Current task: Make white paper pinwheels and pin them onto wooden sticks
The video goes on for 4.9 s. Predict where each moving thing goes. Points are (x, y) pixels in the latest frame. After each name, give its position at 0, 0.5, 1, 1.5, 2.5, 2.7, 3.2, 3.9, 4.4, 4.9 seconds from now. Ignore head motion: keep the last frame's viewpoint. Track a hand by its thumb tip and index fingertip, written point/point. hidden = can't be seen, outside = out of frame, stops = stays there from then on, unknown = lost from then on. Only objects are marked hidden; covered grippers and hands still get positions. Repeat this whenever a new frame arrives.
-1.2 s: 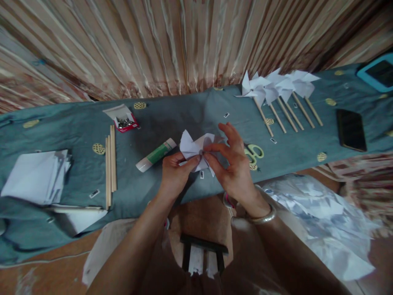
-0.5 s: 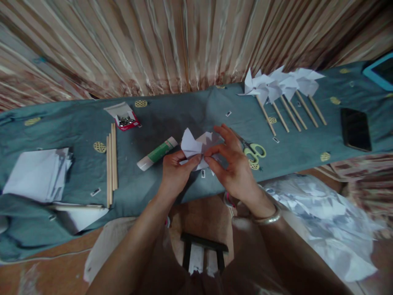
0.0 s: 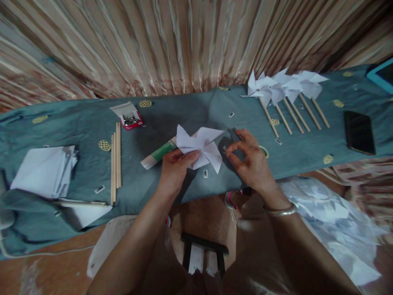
left hand: (201, 153)/(198, 149) (202, 155)/(203, 153) (203, 156)/(204, 153) (204, 157)/(205, 155) (205, 156)/(204, 157) (205, 156)/(204, 154) (206, 157)/(204, 153) (207, 156)/(204, 151) (206, 156)/(203, 153) (200, 152)/(198, 150)
right hand: (228, 153)/(226, 153) (222, 144)/(220, 148) (208, 148)/(210, 154) (210, 144)/(210, 148) (209, 148)/(211, 153) (209, 148)/(211, 154) (206, 147)/(211, 153) (208, 149)/(211, 153) (206, 149)/(210, 154) (221, 139)/(219, 141)

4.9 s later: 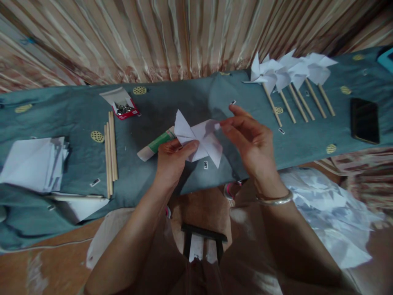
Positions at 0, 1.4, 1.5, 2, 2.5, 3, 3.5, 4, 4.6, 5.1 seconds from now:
metal thumbtack: hidden (217, 153) (221, 153) hidden hidden hidden (204, 147) stops
left hand: (199, 142)/(197, 140) (194, 140)/(192, 141) (193, 140)/(192, 141) (195, 142)/(194, 142) (200, 144)/(201, 143) (202, 146)/(204, 148) (203, 146)/(205, 145) (202, 147)/(204, 146) (202, 147)/(203, 147) (202, 148)/(203, 150)
right hand: (222, 127)/(220, 129) (222, 154)/(218, 154) (226, 153)/(221, 153) (223, 154)/(218, 156) (221, 150)/(220, 150) (209, 150)/(207, 150) (206, 149)/(206, 147) stops

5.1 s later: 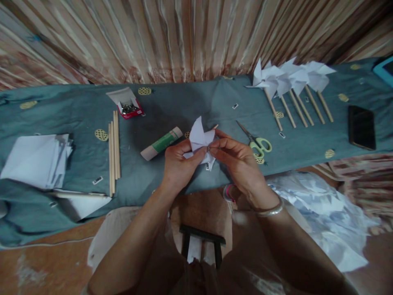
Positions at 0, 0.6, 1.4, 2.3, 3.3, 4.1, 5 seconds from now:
left hand: (206, 148)/(207, 150) (207, 150)/(206, 152) (207, 152)/(207, 147) (207, 150)/(205, 147) (204, 148)/(205, 147) (205, 148)/(202, 143) (208, 148)/(202, 141)
right hand: (209, 150)/(209, 149) (209, 152)/(211, 149) (212, 149)/(219, 128) (211, 146)/(223, 127) (209, 146)/(214, 135) stops

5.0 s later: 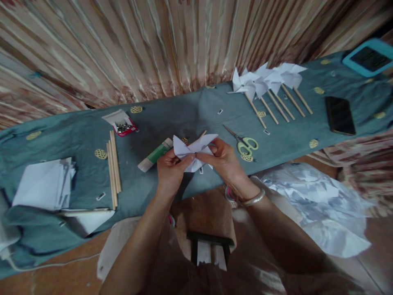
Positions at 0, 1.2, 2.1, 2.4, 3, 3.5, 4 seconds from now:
white paper pinwheel: (195, 153) (222, 138) (219, 157) (220, 159) (220, 163) (223, 158) (227, 159)
wooden stick: (202, 136) (194, 147) (207, 151) (211, 154) (212, 156) (214, 162) (212, 168)
left hand: (196, 155)/(191, 149) (187, 152)/(189, 149) (201, 163)/(200, 166) (204, 163)/(198, 180) (209, 164)/(207, 173) (208, 165)/(208, 182) (211, 167)/(206, 185)
right hand: (195, 154)/(200, 143) (223, 139)/(226, 131) (226, 160)/(229, 146) (234, 162)/(233, 145) (232, 165)/(236, 148) (240, 161)/(238, 148) (239, 164)/(239, 147)

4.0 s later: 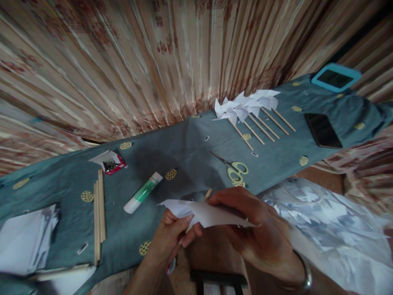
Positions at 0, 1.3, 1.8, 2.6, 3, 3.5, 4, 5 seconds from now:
white paper pinwheel: (204, 213) (204, 211) (208, 186) (193, 197) (188, 217) (191, 218) (194, 212) (195, 211)
wooden stick: (196, 214) (197, 214) (191, 215) (182, 238) (184, 267) (189, 282) (192, 281) (195, 276)
left hand: (196, 213)/(195, 230) (197, 213)/(194, 232) (199, 205)/(200, 216) (189, 223)/(193, 225) (189, 250)/(193, 246) (193, 262)/(196, 250) (196, 264)/(198, 248) (197, 260)/(200, 247)
right hand: (219, 216)/(214, 201) (221, 213)/(216, 201) (210, 187)/(211, 177) (194, 201)/(195, 186) (188, 224)/(189, 205) (193, 220)/(192, 211) (196, 215)/(192, 199) (196, 214)/(195, 202)

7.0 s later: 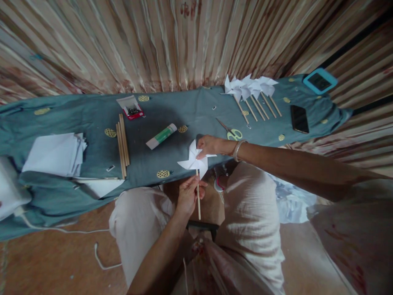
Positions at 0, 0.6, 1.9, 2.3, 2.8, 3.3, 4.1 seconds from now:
white paper pinwheel: (196, 158) (196, 159) (197, 141) (206, 99) (198, 98) (192, 98) (193, 101)
wooden stick: (198, 190) (202, 189) (194, 177) (200, 132) (195, 131) (192, 130) (193, 133)
metal thumbtack: hidden hidden (197, 141) (206, 98) (196, 100) (191, 100) (193, 101)
left hand: (202, 175)/(203, 180) (204, 175)/(206, 182) (200, 170)/(198, 171) (207, 125)/(203, 129) (199, 126)/(195, 127) (195, 128)/(192, 126) (197, 129)/(193, 128)
right hand: (197, 160)/(195, 153) (197, 159)/(197, 153) (208, 124)/(208, 129) (221, 103)/(217, 112) (213, 98)/(210, 108) (204, 106)/(204, 115) (224, 94)/(222, 107)

